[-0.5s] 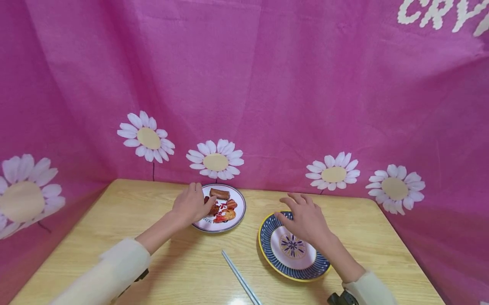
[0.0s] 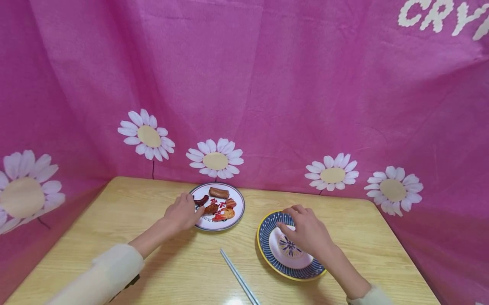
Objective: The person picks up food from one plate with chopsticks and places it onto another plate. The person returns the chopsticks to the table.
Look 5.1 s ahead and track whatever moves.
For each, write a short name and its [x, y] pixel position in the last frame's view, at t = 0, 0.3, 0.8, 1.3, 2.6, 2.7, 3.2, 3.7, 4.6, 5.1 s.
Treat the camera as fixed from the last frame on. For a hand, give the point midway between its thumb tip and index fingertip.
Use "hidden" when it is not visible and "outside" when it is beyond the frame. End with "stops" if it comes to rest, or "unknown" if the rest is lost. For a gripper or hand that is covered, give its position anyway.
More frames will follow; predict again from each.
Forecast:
left hand: [201, 201] [198, 204] [194, 206] stops
right hand: [282, 216] [282, 221] [277, 230] [267, 246] [256, 293] stops

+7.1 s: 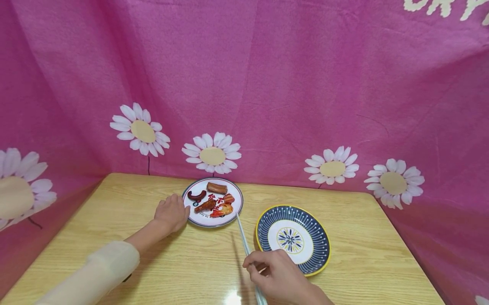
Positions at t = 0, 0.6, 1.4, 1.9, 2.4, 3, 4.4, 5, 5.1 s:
pair of pale blue chopsticks: [250, 259] [248, 264] [258, 256] [265, 252] [270, 240] [273, 227] [263, 195] [259, 188] [259, 187]
right hand: [251, 264] [249, 265] [254, 254] [254, 247] [260, 225] [270, 218] [261, 187] [259, 179] [258, 179]

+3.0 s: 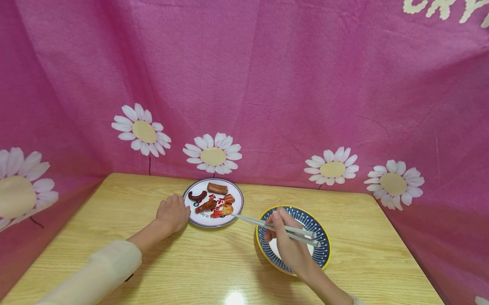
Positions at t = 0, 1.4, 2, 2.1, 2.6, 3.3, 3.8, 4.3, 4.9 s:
pair of pale blue chopsticks: [274, 227] [263, 196] [260, 188] [259, 187] [255, 185] [250, 185] [246, 186] [249, 187] [253, 186]
right hand: [271, 218] [262, 188] [259, 180] [258, 179] [254, 178] [249, 177] [245, 179] [249, 177] [254, 176]

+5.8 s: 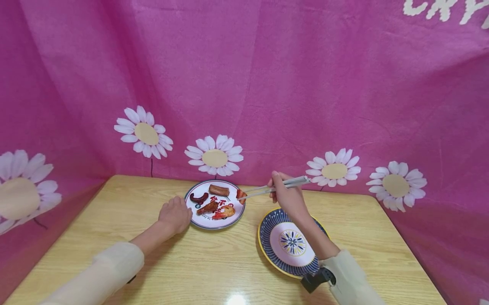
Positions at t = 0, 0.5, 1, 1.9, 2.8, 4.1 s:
pair of pale blue chopsticks: [274, 188] [284, 194] [294, 200] [304, 207] [308, 210] [291, 199]
small striped pork belly piece: [241, 197] [251, 203] [260, 211] [273, 222] [278, 225] [278, 225]
right hand: [273, 178] [282, 184] [291, 190] [301, 196] [304, 200] [283, 191]

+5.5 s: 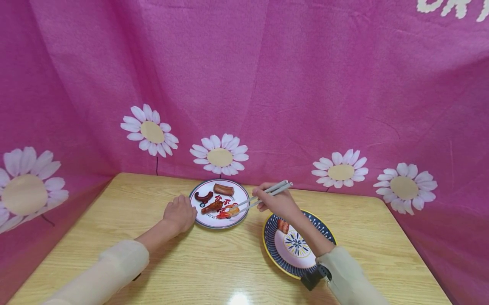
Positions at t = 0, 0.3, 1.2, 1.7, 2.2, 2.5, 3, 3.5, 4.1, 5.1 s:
pair of pale blue chopsticks: [260, 197] [257, 197] [250, 190] [250, 189] [252, 189] [255, 185] [266, 185] [278, 187] [285, 193] [300, 204]
orange shrimp with red tail: [230, 211] [230, 211] [231, 212] [232, 213] [233, 213] [233, 209] [241, 209] [250, 211] [258, 216] [272, 231]
right hand: [256, 191] [254, 191] [246, 183] [248, 180] [251, 180] [253, 178] [263, 176] [274, 178] [281, 182] [295, 192]

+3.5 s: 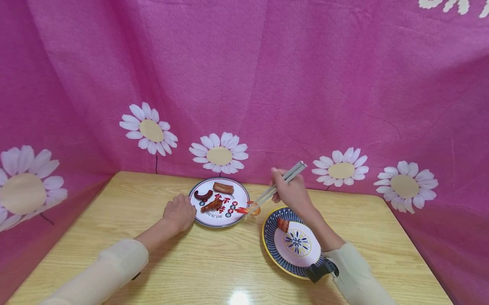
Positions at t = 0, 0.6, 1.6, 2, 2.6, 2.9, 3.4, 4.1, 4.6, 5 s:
pair of pale blue chopsticks: [277, 186] [285, 192] [300, 203] [302, 204] [307, 207] [309, 209] [309, 209] [309, 210] [304, 203] [295, 198]
orange shrimp with red tail: [250, 210] [258, 214] [272, 229] [277, 232] [283, 237] [286, 239] [288, 239] stops
right hand: [273, 176] [280, 181] [295, 190] [298, 192] [301, 196] [303, 197] [304, 197] [304, 197] [298, 193] [288, 189]

